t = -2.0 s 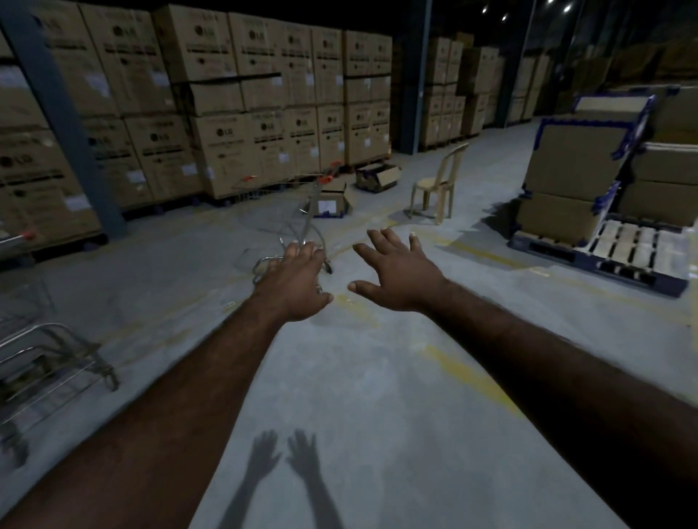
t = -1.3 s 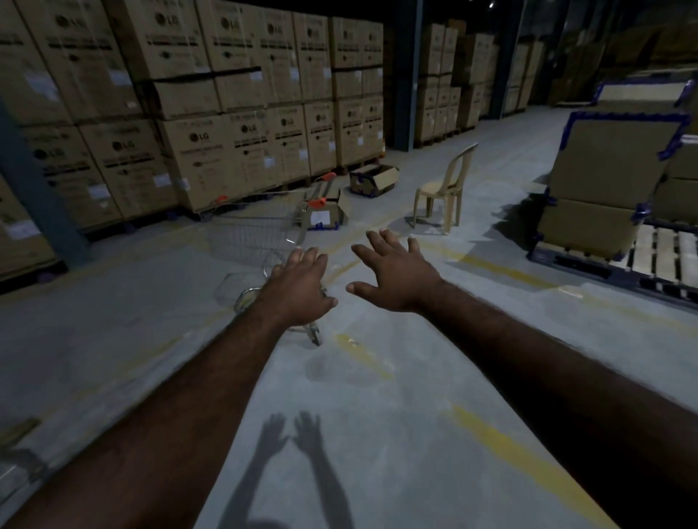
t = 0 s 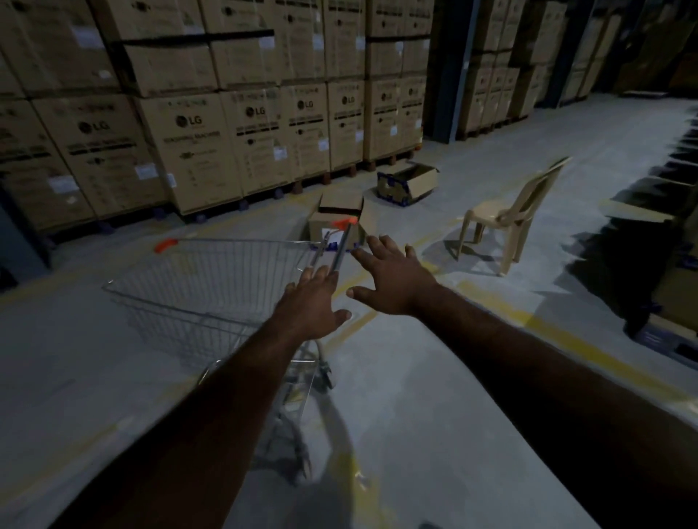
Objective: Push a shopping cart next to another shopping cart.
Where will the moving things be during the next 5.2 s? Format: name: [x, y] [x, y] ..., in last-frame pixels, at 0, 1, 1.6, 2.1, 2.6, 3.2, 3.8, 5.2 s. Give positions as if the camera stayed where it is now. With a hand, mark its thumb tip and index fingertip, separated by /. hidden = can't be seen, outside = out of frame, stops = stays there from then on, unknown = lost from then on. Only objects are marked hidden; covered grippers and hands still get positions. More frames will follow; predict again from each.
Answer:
wire shopping cart with orange corners: [231, 305] [248, 303] [270, 296] [331, 295] [419, 319] [621, 505] outside hidden
left hand: [349, 310]/[334, 270] [312, 305]/[307, 302] [267, 325]/[259, 305] [274, 348]/[275, 330] [337, 364]/[351, 330] outside outside unknown
right hand: [348, 289]/[355, 243] [313, 275]/[310, 257] [274, 297]/[291, 280] [302, 316]/[329, 303] [359, 356]/[406, 349] outside unknown

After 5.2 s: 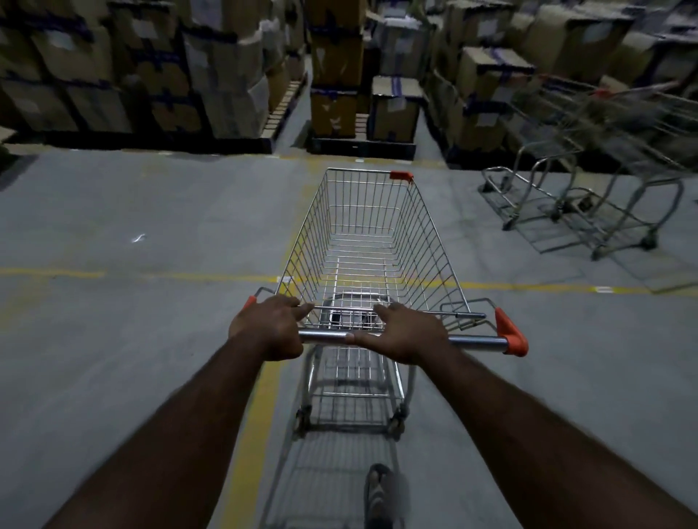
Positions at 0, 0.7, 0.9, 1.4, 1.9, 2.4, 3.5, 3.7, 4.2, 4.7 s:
wire shopping cart with orange corners: [362, 262] [410, 165] [411, 146] [418, 105] [445, 89] [465, 72] [466, 59] [468, 58] [467, 52] [466, 52]
left hand: [299, 340]/[312, 297] [366, 218]/[370, 196] [369, 193]/[374, 176] [384, 138]/[389, 130] [402, 113]/[400, 105] [444, 82]/[424, 90] [452, 70]/[446, 77] [449, 68]/[445, 73] [474, 66]/[467, 76] [493, 50]/[486, 60]
right hand: [346, 334]/[376, 303] [398, 204]/[411, 202] [400, 178]/[414, 181] [409, 128]/[424, 133] [422, 100]/[434, 114] [459, 94]/[468, 103] [445, 75]/[451, 73] [450, 81]/[456, 70] [449, 69]/[451, 73] [477, 63]/[489, 56]

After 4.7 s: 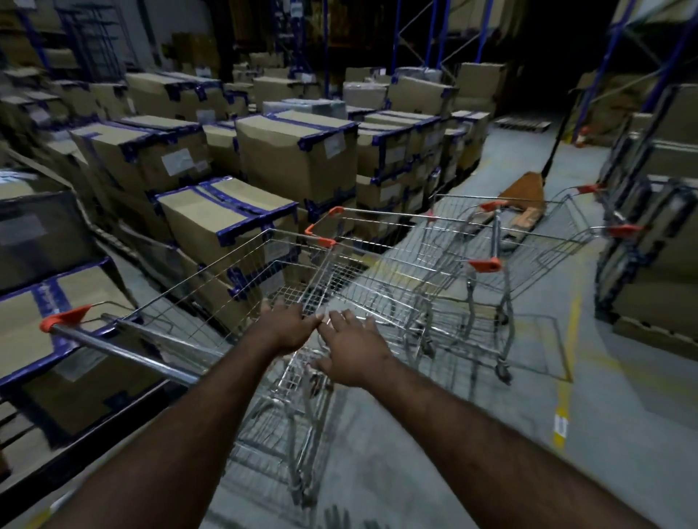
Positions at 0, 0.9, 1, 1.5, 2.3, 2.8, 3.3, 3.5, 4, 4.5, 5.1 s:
left hand: [328, 307]/[300, 305] outside outside unknown
right hand: [314, 358]/[320, 316] outside outside unknown

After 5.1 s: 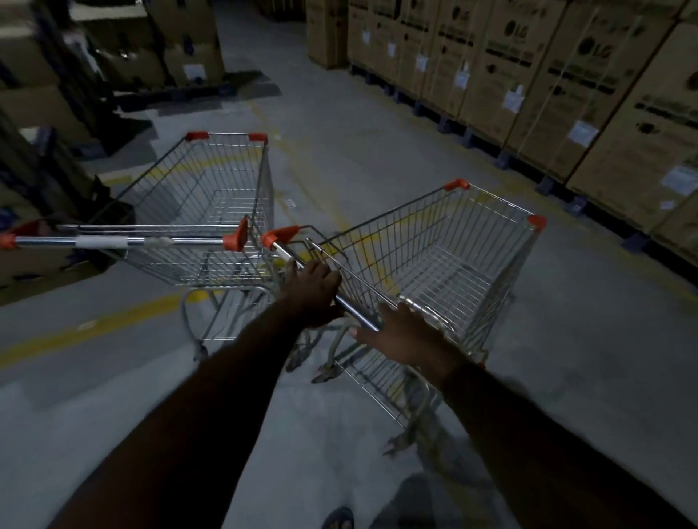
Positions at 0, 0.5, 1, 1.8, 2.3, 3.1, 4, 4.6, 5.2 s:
wire shopping cart with orange corners: [420, 284] [419, 295] [441, 317] [406, 362] [304, 413] [137, 472] outside outside outside
left hand: [346, 309]/[332, 282] [401, 361]/[371, 329] [462, 493]/[431, 395] outside outside outside outside outside outside
right hand: [348, 328]/[382, 300] [413, 393]/[424, 349] [507, 510]/[511, 420] outside outside outside outside outside outside

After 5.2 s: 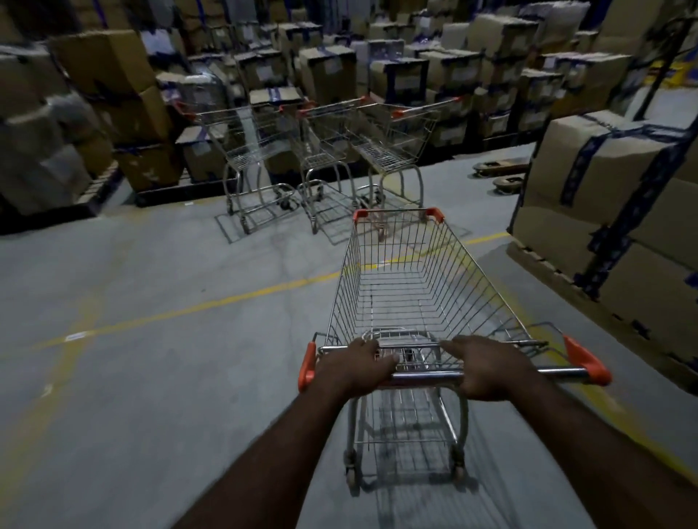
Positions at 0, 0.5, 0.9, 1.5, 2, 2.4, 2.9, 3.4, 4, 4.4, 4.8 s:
wire shopping cart with orange corners: [406, 300] [363, 243] [312, 204] [254, 173] [210, 156] [177, 150] [149, 143] [137, 135] [114, 125] [103, 123] [110, 131]
left hand: [397, 354]/[376, 337] [370, 281]/[351, 280] [313, 234]/[304, 241] [258, 194]/[252, 201] [217, 170]/[208, 177] [193, 154]/[186, 172] [161, 145]/[157, 159] [149, 138]/[143, 146] [131, 136]/[130, 143] [123, 128]/[124, 137] [119, 136]/[115, 133]
right hand: [450, 384]/[438, 334] [411, 296]/[394, 264] [351, 249]/[340, 227] [292, 201]/[280, 189] [249, 176]/[236, 170] [218, 162]/[207, 158] [196, 148]/[186, 144] [178, 138]/[167, 130] [125, 128]/[131, 134] [123, 127]/[128, 132] [146, 120]/[151, 121]

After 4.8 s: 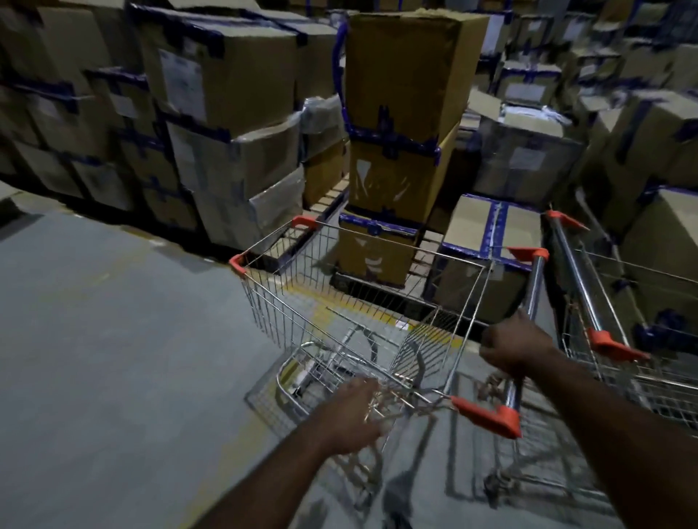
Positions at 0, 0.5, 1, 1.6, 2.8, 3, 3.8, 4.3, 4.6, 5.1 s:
wire shopping cart with orange corners: [365, 322] [394, 280] [385, 267] [381, 270] hidden hidden hidden hidden hidden hidden
left hand: [389, 421]/[377, 369] [376, 328]/[368, 299] [357, 293]/[342, 302] [423, 307]/[422, 296] unknown
right hand: [483, 346]/[495, 351] [443, 331]/[450, 317] [476, 300]/[480, 296] [450, 329]/[463, 304] unknown

